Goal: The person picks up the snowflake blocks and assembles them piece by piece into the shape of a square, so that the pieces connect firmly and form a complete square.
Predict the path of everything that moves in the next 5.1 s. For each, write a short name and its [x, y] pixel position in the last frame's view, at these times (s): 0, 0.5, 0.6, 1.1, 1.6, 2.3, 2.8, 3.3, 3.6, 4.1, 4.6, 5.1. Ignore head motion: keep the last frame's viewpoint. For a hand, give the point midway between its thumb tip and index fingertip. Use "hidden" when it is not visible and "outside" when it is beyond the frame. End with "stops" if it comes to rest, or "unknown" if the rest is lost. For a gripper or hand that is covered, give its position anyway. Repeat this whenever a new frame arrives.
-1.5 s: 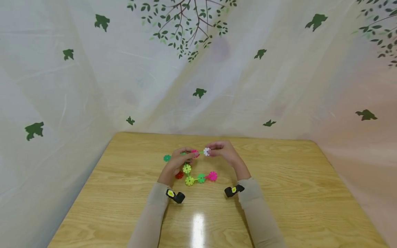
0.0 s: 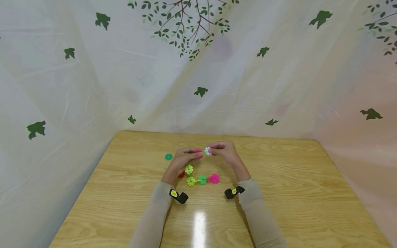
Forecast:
multicolored snowflake block assembly: [189, 169] [188, 168] [188, 168] [194, 172] [192, 166] [188, 161] [189, 162] [189, 163] [190, 164] [193, 168] [198, 170] [203, 171]
white snowflake block: [208, 151] [205, 148] [205, 146] [199, 145] [189, 138] [183, 138] [184, 139] [183, 139] [184, 140] [188, 142] [192, 144] [195, 145]
red snowflake block: [181, 175] [181, 175] [181, 175] [181, 175] [181, 175] [181, 175] [181, 177] [187, 182] [192, 185] [204, 183] [206, 154] [204, 147]
left hand: [202, 152] [200, 150] [200, 149] [198, 147] [190, 141] [184, 142] [184, 142] [184, 143] [185, 143] [188, 145] [194, 146] [196, 146]
right hand: [209, 148] [207, 144] [206, 142] [199, 141] [195, 144] [181, 175] [181, 180] [187, 184] [192, 188] [200, 183] [206, 153] [205, 146]

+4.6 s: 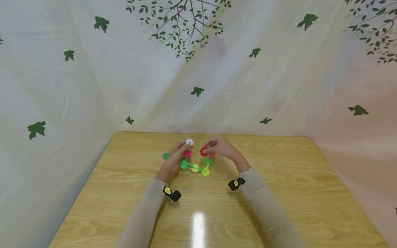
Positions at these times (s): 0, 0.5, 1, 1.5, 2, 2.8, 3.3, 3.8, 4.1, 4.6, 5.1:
multicolored snowflake block assembly: [195, 168] [200, 169] [203, 170] [207, 172] [207, 173] [206, 175] [205, 176] [203, 179] stops
white snowflake block: [189, 143] [192, 144] [194, 145] [195, 147] [195, 148] [196, 149] [193, 151] [189, 157] [189, 160] stops
red snowflake block: [203, 152] [201, 145] [202, 144] [202, 146] [202, 147] [202, 148] [199, 150] [195, 156] [195, 158] stops
left hand: [191, 144] [193, 145] [195, 146] [196, 149] [197, 149] [197, 150] [195, 153] [190, 158] stops
right hand: [203, 151] [202, 145] [203, 145] [203, 146] [202, 148] [202, 148] [200, 150] [198, 150] [196, 149] [192, 149] [188, 152]

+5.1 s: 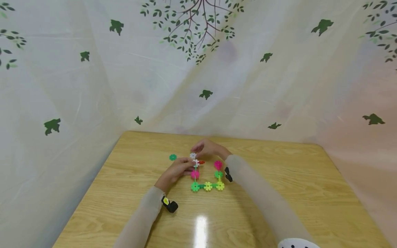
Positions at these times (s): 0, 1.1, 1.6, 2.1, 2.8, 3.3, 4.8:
white snowflake block: [193, 156] [198, 155] [203, 154] [207, 154] [210, 158] stops
right hand: [194, 154] [198, 155] [203, 154] [207, 152] [211, 156] stops

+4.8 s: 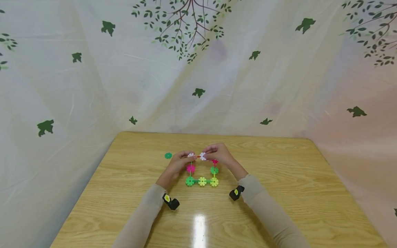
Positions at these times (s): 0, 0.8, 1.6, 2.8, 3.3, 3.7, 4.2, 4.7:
multicolored snowflake block assembly: [202, 181] [202, 182] [203, 182] [202, 183] [202, 186] [196, 190] [195, 192] [194, 193]
white snowflake block: [191, 156] [192, 156] [192, 156] [191, 158] [188, 161] [185, 163] [183, 165] [182, 166]
red snowflake block: [197, 156] [198, 157] [198, 157] [197, 159] [194, 163] [191, 165] stops
white snowflake block: [203, 156] [204, 157] [203, 157] [202, 159] [200, 162] [197, 165] [195, 167] [194, 168]
left hand: [196, 156] [197, 156] [197, 157] [197, 158] [193, 162] [189, 164] [188, 165] [187, 167]
right hand: [204, 154] [205, 155] [204, 154] [203, 156] [200, 153] [189, 146] [177, 146] [169, 153]

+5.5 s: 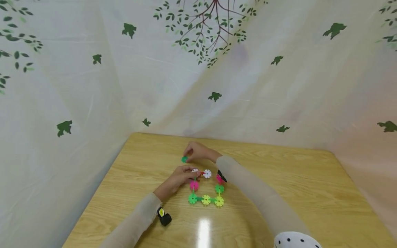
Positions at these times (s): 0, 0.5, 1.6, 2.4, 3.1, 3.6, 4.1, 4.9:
multicolored snowflake block assembly: [206, 200] [206, 200] [204, 194] [208, 185] [207, 186] stops
white snowflake block: [195, 172] [195, 171] [195, 165] [193, 160] stops
red snowflake block: [202, 173] [202, 173] [201, 166] [200, 159] stops
white snowflake block: [207, 174] [207, 174] [207, 167] [205, 159] stops
green snowflake block: [184, 159] [196, 158] [210, 156] [212, 158] [211, 159] [212, 161] stops
left hand: [200, 173] [201, 173] [204, 166] [203, 160] [204, 161] [206, 161] stops
right hand: [185, 159] [197, 159] [211, 155] [214, 159] [213, 160] [213, 163] stops

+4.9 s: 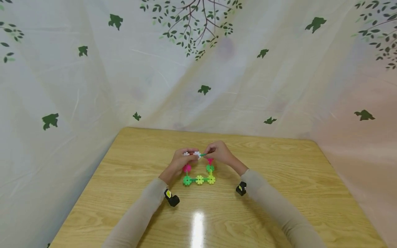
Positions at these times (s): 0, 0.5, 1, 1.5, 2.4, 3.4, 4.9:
right hand: [204, 156] [205, 155] [206, 157] [210, 153] stops

